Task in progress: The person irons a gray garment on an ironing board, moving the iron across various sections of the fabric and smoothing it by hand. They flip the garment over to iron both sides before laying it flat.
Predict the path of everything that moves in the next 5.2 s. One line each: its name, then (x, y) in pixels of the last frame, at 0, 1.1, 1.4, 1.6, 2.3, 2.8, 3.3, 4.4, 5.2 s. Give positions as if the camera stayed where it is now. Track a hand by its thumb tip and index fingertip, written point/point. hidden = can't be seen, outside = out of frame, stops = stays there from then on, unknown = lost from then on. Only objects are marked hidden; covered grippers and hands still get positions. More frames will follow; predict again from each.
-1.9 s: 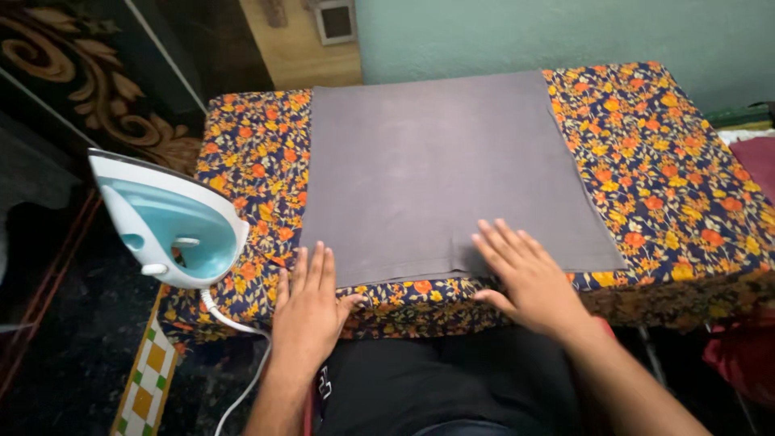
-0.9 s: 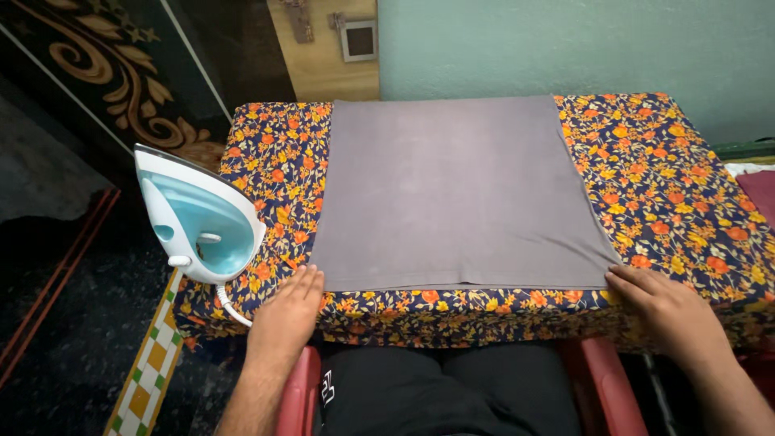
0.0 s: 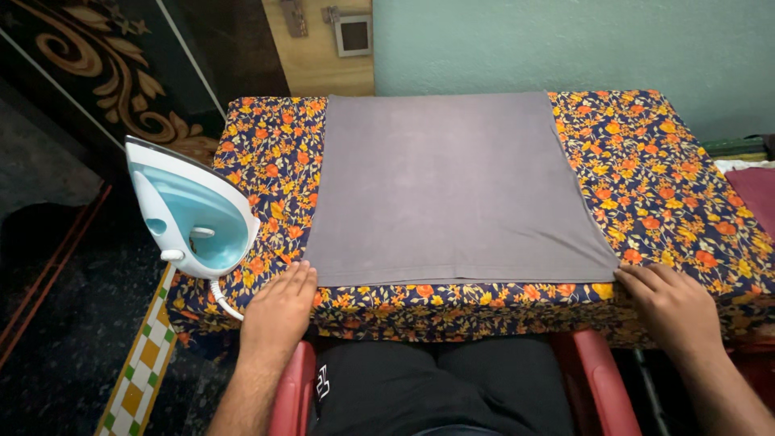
left hand: (303, 293)/(309, 270) (303, 290)/(310, 267) (302, 290)/(310, 267) (300, 292)/(309, 268) (337, 310)/(309, 271) (386, 239)/(359, 198) (362, 259)/(341, 216) (369, 278)/(341, 231) (352, 322)/(325, 262)
right hand: (640, 296)/(622, 271) (641, 299)/(621, 267) (645, 295)/(623, 267) (642, 295)/(623, 267) (617, 316)/(632, 282) (491, 238)/(499, 190) (536, 254)/(547, 209) (507, 264)/(513, 216) (535, 326)/(547, 268)

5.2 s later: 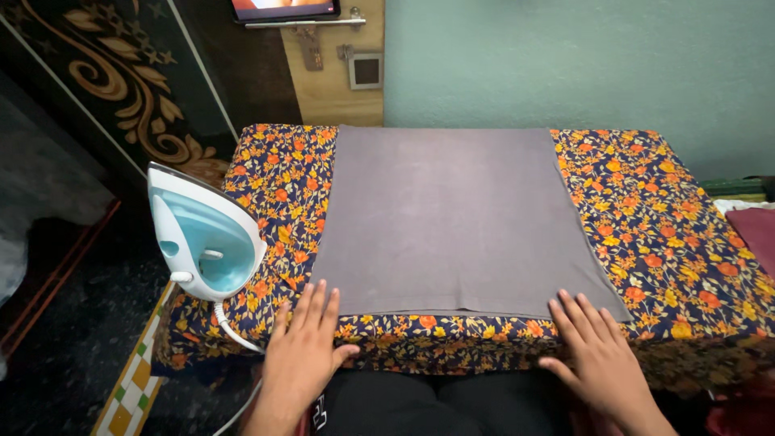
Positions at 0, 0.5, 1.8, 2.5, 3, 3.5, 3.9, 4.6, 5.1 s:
white and blue steam iron: (206, 235) (206, 235) (259, 241) (364, 251) (369, 150) (366, 233) (377, 232) (377, 215) (374, 268)
left hand: (358, 349)/(334, 287) (219, 324)/(156, 318) (240, 280)/(236, 271) (359, 229)/(347, 195) (357, 115)/(350, 99) (353, 209)/(350, 176) (359, 210)/(362, 171) (368, 186)/(369, 158) (374, 240)/(363, 202)
right hand: (542, 360)/(554, 301) (487, 334)/(498, 272) (380, 421)/(347, 376) (419, 290)/(423, 241) (424, 296)/(424, 245) (426, 289)/(432, 234) (422, 293)/(432, 234) (426, 279)/(445, 218) (423, 280)/(441, 234)

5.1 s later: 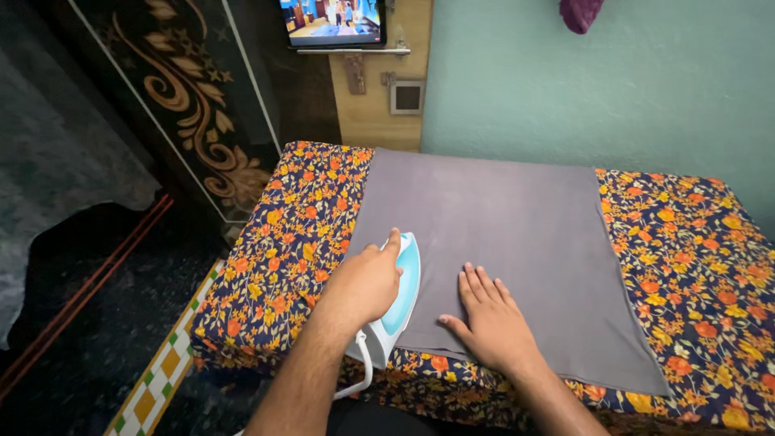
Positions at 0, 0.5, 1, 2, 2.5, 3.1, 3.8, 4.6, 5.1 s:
white and blue steam iron: (395, 298) (395, 297) (395, 298) (441, 187) (430, 317) (462, 188) (375, 300) (380, 281) (300, 287)
left hand: (397, 271)/(392, 231) (395, 269)/(390, 229) (395, 270)/(388, 229) (436, 150)/(436, 129) (428, 298)/(423, 255) (459, 156)/(459, 133) (370, 277)/(366, 236) (379, 253)/(375, 216) (283, 272)/(272, 223)
right hand: (444, 315)/(468, 270) (446, 336)/(466, 284) (451, 360)/(467, 300) unknown

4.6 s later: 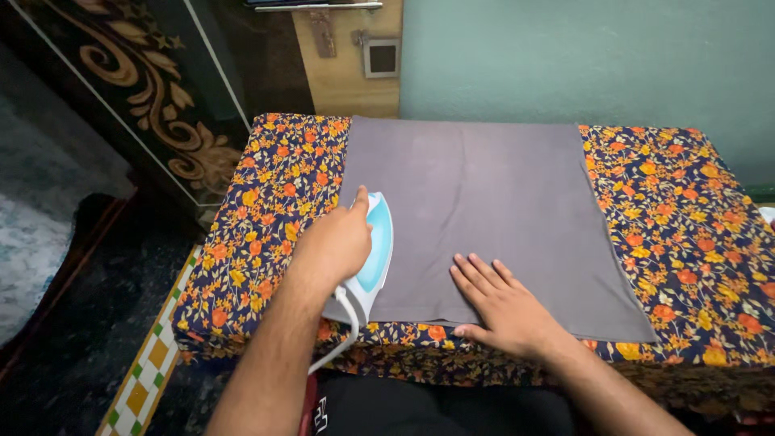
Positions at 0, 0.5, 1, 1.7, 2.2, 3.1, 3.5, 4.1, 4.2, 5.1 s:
white and blue steam iron: (368, 257) (283, 269) (176, 312) (265, 296) (442, 273) (457, 172) (437, 273) (430, 161) (420, 175) (385, 196)
left hand: (365, 228)/(358, 188) (263, 255)/(246, 203) (146, 301)/(108, 251) (249, 289)/(237, 232) (447, 254)/(464, 219) (455, 143)/(465, 118) (436, 252)/(438, 211) (421, 125)/(425, 106) (413, 143)/(418, 124) (379, 163)/(383, 138)
right hand: (455, 329)/(454, 266) (397, 349)/(395, 281) (333, 321)/(334, 259) (426, 323)/(425, 260) (506, 306)/(516, 254) (498, 313)/(508, 260) (499, 311)/(509, 258) (503, 311)/(510, 259) (504, 310)/(512, 259) (421, 252)/(436, 207)

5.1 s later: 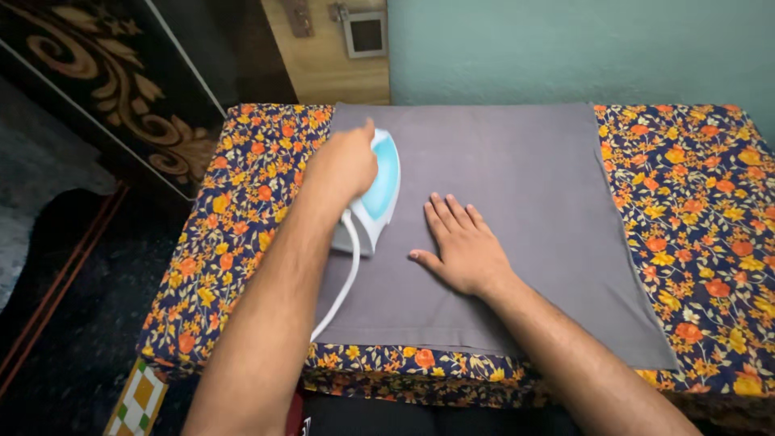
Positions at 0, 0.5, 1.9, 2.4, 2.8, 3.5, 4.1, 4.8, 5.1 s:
white and blue steam iron: (373, 191) (396, 131) (367, 153) (361, 223) (349, 286) (358, 152) (362, 268) (392, 193) (392, 270)
left hand: (364, 155)/(370, 124) (389, 88)/(394, 76) (353, 107)/(354, 102) (354, 187)/(351, 154) (345, 255)/(333, 209) (346, 111)/(350, 102) (364, 234)/(357, 193) (394, 150)/(395, 126) (397, 239)/(394, 199)
right hand: (413, 254)/(431, 203) (416, 254)/(436, 203) (413, 253)/(433, 205) (413, 253)/(430, 205) (412, 252)/(429, 201) (414, 253)/(432, 204) (425, 237)/(450, 194) (441, 228)/(462, 195) (449, 253)/(471, 212)

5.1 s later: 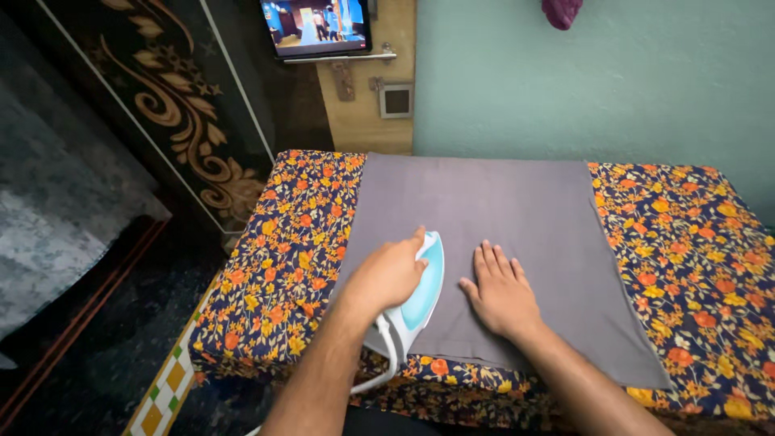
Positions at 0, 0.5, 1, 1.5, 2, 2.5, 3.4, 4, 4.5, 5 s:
white and blue steam iron: (415, 291) (456, 229) (452, 292) (471, 207) (477, 246) (501, 310) (545, 308) (540, 294) (530, 276) (526, 200)
left hand: (421, 263)/(418, 231) (469, 192)/(462, 171) (463, 261)/(458, 235) (481, 172)/(473, 154) (489, 203)/(490, 184) (517, 271)/(503, 241) (480, 203)/(478, 189) (453, 230)/(441, 201) (448, 231)/(435, 202) (452, 233)/(443, 203)
right hand: (463, 282)/(481, 248) (480, 343)/(502, 296) (488, 368)/(516, 317) (475, 382)/(495, 323) (486, 409)/(488, 351) (578, 351)/(587, 311) (669, 367)/(666, 344) (534, 269)/(538, 230) (530, 250)/(529, 222) (533, 169)/(527, 154)

